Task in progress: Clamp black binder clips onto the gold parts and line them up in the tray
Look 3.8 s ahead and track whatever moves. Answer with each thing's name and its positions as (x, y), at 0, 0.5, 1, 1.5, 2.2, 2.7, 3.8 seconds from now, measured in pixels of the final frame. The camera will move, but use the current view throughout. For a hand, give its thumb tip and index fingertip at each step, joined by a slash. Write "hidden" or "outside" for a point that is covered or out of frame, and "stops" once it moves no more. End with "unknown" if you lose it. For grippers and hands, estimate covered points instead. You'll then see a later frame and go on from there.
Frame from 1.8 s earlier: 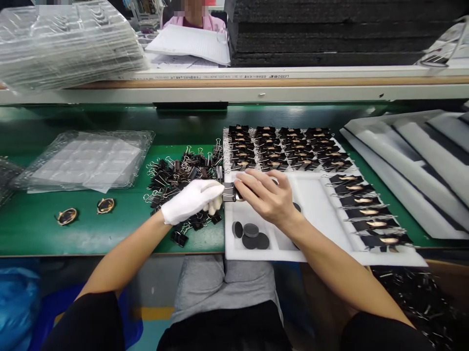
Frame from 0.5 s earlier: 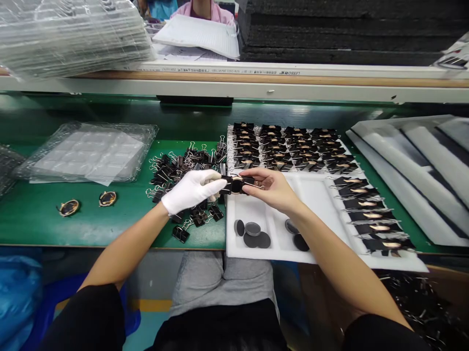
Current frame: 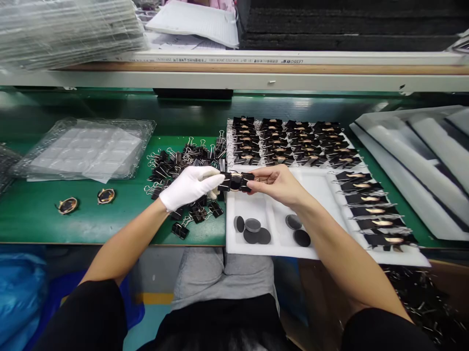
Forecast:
gold watch case with black binder clips attached: (237, 181) (237, 184) (241, 183) (304, 169) (326, 171) (324, 173) hidden
left hand: (225, 177)/(220, 186) (226, 178)/(222, 186) (229, 183)/(224, 186) (211, 164)/(220, 158) (216, 168)/(223, 166) (215, 168)/(215, 175) (97, 199)/(63, 188)
right hand: (244, 185)/(242, 182) (245, 189)/(241, 180) (241, 187)/(239, 177) (287, 172)/(284, 168) (323, 173)/(322, 170) (314, 172)/(311, 164) (257, 200)/(254, 192)

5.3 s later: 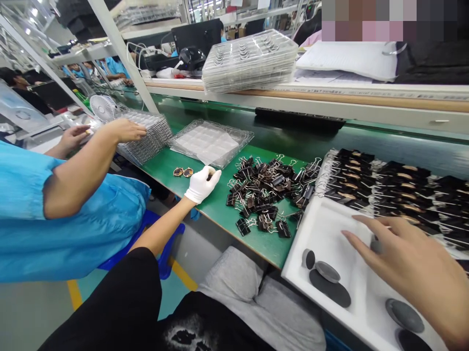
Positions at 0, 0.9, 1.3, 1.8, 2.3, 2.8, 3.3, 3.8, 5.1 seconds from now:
gold watch case: (210, 175) (374, 211) (370, 213) (378, 215) (371, 213) (366, 205) (349, 211) (352, 212) (382, 208)
black round disc: (309, 259) (309, 259) (328, 242) (360, 215) (361, 212) (362, 213) (352, 216) (356, 217) (383, 213)
black binder clip: hidden hidden hidden hidden hidden hidden hidden (302, 198) (358, 197)
left hand: (220, 172)/(216, 177) (316, 262)/(313, 240) (331, 262)/(322, 256) (355, 212)/(359, 212) (366, 217)/(351, 194) (358, 209)/(331, 207) unknown
right hand: (348, 228)/(352, 216) (405, 203)/(382, 195) (394, 204)/(368, 196) (371, 230)/(365, 201) (361, 225)/(357, 198) (365, 210)/(362, 204) (356, 213)/(352, 212) (358, 215)/(356, 212) (384, 209)/(383, 205)

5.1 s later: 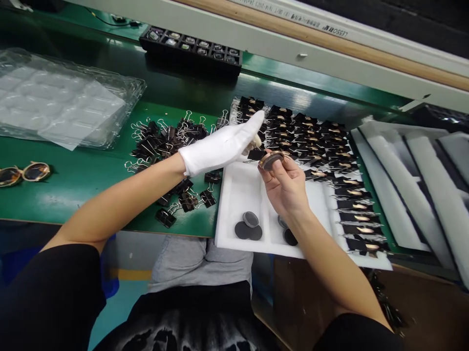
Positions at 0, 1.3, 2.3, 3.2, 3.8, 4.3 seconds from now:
gold watch case: (272, 161) (288, 169) (296, 157) (288, 171) (288, 161) (259, 179)
black round disc: (273, 163) (290, 170) (297, 158) (289, 173) (290, 163) (259, 181)
black binder clip: (256, 153) (264, 170) (263, 163) (275, 176) (281, 169) (255, 190)
left hand: (265, 117)/(259, 150) (261, 194)/(232, 174) (259, 181)/(234, 176) (266, 184)/(234, 185) (226, 145)/(212, 147) (229, 132)/(214, 138)
right hand: (273, 160)/(272, 155) (292, 165)/(281, 163) (297, 158)/(292, 154) (288, 171)/(286, 161) (294, 150)/(286, 148) (259, 180)/(252, 171)

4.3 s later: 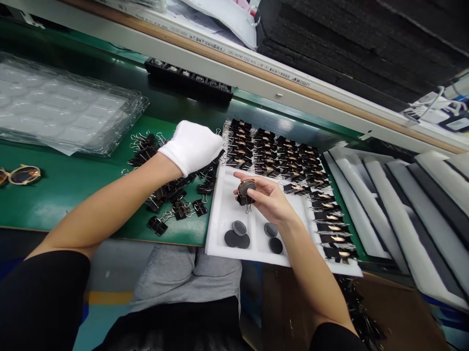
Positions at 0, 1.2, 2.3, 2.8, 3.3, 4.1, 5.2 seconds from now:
gold watch case: (248, 190) (268, 182) (261, 191) (267, 181) (265, 185) (314, 188) (309, 197)
black round disc: (248, 191) (268, 183) (263, 194) hidden hidden (314, 190) (309, 199)
black binder clip: (244, 199) (265, 190) (269, 196) hidden hidden (326, 193) (321, 203)
black binder clip: hidden (249, 170) (251, 190) (257, 185) (254, 185) (301, 187) (296, 195)
left hand: (223, 148)/(210, 153) (247, 176)/(220, 172) (248, 197)/(224, 192) (261, 177)/(238, 188) unknown
right hand: (247, 190)/(242, 183) (264, 180)/(260, 174) (250, 197)/(258, 201) (270, 183)/(261, 174) (263, 185)/(256, 177) (304, 191)/(307, 187) (310, 205)/(309, 194)

